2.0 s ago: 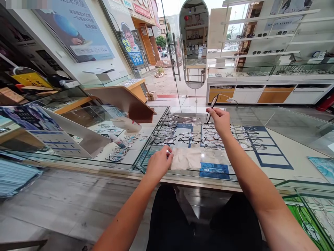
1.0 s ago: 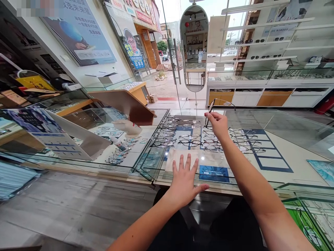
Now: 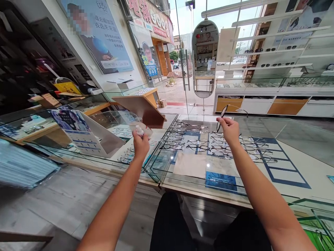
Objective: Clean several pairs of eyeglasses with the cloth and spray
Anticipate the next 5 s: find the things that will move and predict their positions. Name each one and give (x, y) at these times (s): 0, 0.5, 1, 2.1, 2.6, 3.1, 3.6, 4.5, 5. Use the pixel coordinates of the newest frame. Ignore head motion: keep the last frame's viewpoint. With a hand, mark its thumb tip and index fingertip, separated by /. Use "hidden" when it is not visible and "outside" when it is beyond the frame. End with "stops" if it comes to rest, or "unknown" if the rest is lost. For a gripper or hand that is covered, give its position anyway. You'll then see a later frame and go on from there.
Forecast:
black round eyeglasses: (222, 117) (220, 116) (205, 125) (214, 120) (216, 120) (215, 120) (217, 119) (213, 122) (212, 122)
small white spray bottle: (139, 130) (193, 120) (192, 125) (181, 118) (161, 118) hidden hidden (161, 126) (161, 126)
left hand: (146, 132)/(142, 130) (187, 106)/(195, 124) (198, 119)/(197, 126) (186, 116)/(184, 117) (164, 120)/(163, 118) unknown
right hand: (219, 118)/(216, 120) (219, 117)/(215, 121) (205, 124)/(201, 131) (216, 118)/(211, 121) (217, 118)/(213, 120) (217, 118)/(213, 121) (218, 118)/(214, 120) (214, 121)/(209, 123) (213, 121)/(209, 123)

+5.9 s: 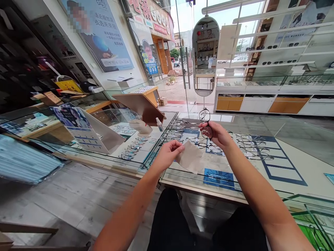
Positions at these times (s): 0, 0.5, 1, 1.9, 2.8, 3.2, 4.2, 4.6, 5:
black round eyeglasses: (206, 123) (201, 130) (200, 132) (199, 132) (197, 132) (197, 133) (204, 126) (209, 121) (214, 117)
beige cleaning cloth: (190, 156) (193, 151) (191, 149) (193, 148) (193, 152) (192, 151) (194, 142) (196, 136) (204, 133)
left hand: (187, 147)/(183, 149) (196, 138)/(189, 142) (192, 136)/(190, 135) (191, 136)/(192, 137) (190, 135)/(191, 136) (189, 135)/(189, 136) (191, 137)/(187, 141) (192, 132)/(187, 137) (207, 120)/(198, 127)
right hand: (209, 122)/(203, 126) (205, 130)/(199, 134) (202, 131)/(196, 134) (202, 131)/(195, 135) (198, 133)/(192, 135) (198, 133)/(192, 137) (205, 125)/(200, 127) (211, 119)/(206, 122) (217, 115)/(210, 118)

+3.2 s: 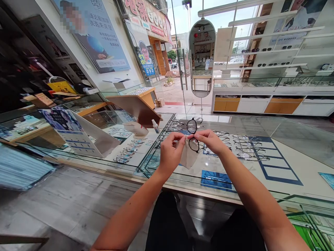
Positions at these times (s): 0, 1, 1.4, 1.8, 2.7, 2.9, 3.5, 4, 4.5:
black round eyeglasses: (193, 135) (200, 128) (205, 123) (210, 119) (206, 121) (205, 121) (203, 123) (202, 122) (207, 119)
beige cleaning cloth: (188, 154) (190, 144) (191, 139) (200, 135) (202, 138) (201, 136) (200, 135) (201, 133) (198, 128)
left hand: (185, 137)/(185, 138) (187, 140)/(183, 144) (187, 134)/(182, 139) (203, 123)/(194, 129) (206, 129)/(207, 131) (207, 131)/(208, 131) (202, 124)/(203, 131) (206, 128)/(205, 129) (197, 120)/(202, 125)
right hand: (193, 135)/(188, 139) (201, 127)/(196, 129) (207, 121)/(202, 124) (212, 117)/(206, 120) (206, 120)/(201, 124) (206, 121)/(200, 124) (203, 123)/(197, 125) (203, 121)/(198, 122) (208, 119)/(204, 121)

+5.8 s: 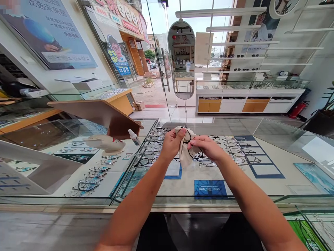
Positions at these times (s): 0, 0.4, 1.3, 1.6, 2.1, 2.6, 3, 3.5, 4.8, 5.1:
black round eyeglasses: (190, 143) (191, 141) (188, 142) (195, 132) (195, 134) (196, 134) (197, 134) (195, 135) (200, 127) (199, 128)
beige cleaning cloth: (185, 148) (187, 143) (183, 146) (184, 136) (185, 138) (186, 138) (186, 138) (185, 139) (193, 139) (194, 139)
left hand: (186, 129)/(185, 137) (193, 136)/(188, 134) (183, 127)/(183, 136) (176, 122)/(180, 124) (180, 126)/(179, 126) (180, 126)/(177, 132) (177, 124)/(176, 131) (178, 125)/(174, 130) (198, 138)/(198, 140) (198, 138)/(192, 132)
right hand: (190, 141)/(189, 148) (191, 140)/(190, 147) (188, 141)/(186, 148) (196, 131)/(191, 138) (196, 132)/(192, 138) (198, 131)/(194, 138) (198, 132)/(194, 139) (196, 133)/(193, 141) (200, 128)/(195, 127) (199, 129)/(194, 129)

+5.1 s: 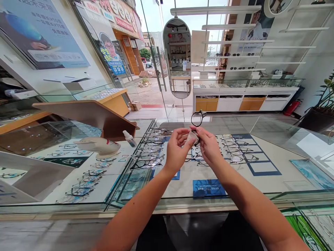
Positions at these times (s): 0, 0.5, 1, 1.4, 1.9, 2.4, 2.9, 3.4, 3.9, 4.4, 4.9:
black round eyeglasses: (196, 128) (193, 130) (195, 130) (193, 130) (193, 130) (191, 131) (196, 130) (193, 131) (195, 129) (186, 141) (190, 141)
beige cleaning cloth: (192, 139) (189, 143) (191, 142) (192, 145) (191, 143) (189, 146) (193, 145) (191, 143) (194, 144) (184, 134) (184, 138)
left hand: (196, 138)/(189, 132) (197, 141)/(198, 139) (197, 143)/(196, 133) (197, 140)/(197, 145) (198, 142)/(196, 138) (191, 134)/(190, 142) (199, 144)/(199, 141) (196, 139)/(195, 139) (190, 134)/(194, 139) (176, 126)/(184, 130) (188, 138)/(189, 132)
right hand: (196, 129)/(191, 129) (194, 130)/(187, 131) (196, 129)/(189, 132) (195, 130)/(189, 133) (194, 130)/(187, 132) (194, 130)/(184, 136) (197, 130)/(192, 132) (193, 131)/(186, 133) (197, 128)/(192, 130) (188, 138)/(185, 143) (190, 137)/(189, 144)

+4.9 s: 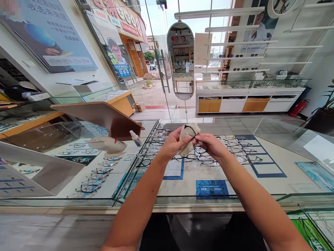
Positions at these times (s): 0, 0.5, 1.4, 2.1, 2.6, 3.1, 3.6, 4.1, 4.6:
black round eyeglasses: (194, 140) (191, 141) (194, 141) (193, 140) (193, 141) (190, 141) (205, 124) (198, 138) (199, 137)
beige cleaning cloth: (188, 138) (187, 137) (188, 138) (189, 138) (188, 138) (186, 138) (180, 146) (182, 138) (182, 138)
left hand: (192, 137)/(193, 132) (193, 134)/(190, 135) (194, 137)/(191, 133) (188, 131)/(190, 134) (194, 135)/(190, 135) (184, 127)/(185, 135) (183, 128)/(181, 134) (198, 142)/(187, 123) (195, 140)/(189, 126)
right hand: (195, 136)/(194, 143) (192, 140)/(191, 146) (193, 137)/(193, 144) (194, 137)/(192, 145) (192, 139)/(190, 146) (189, 141)/(187, 147) (207, 124)/(203, 128) (199, 134)/(199, 145) (198, 134)/(199, 144)

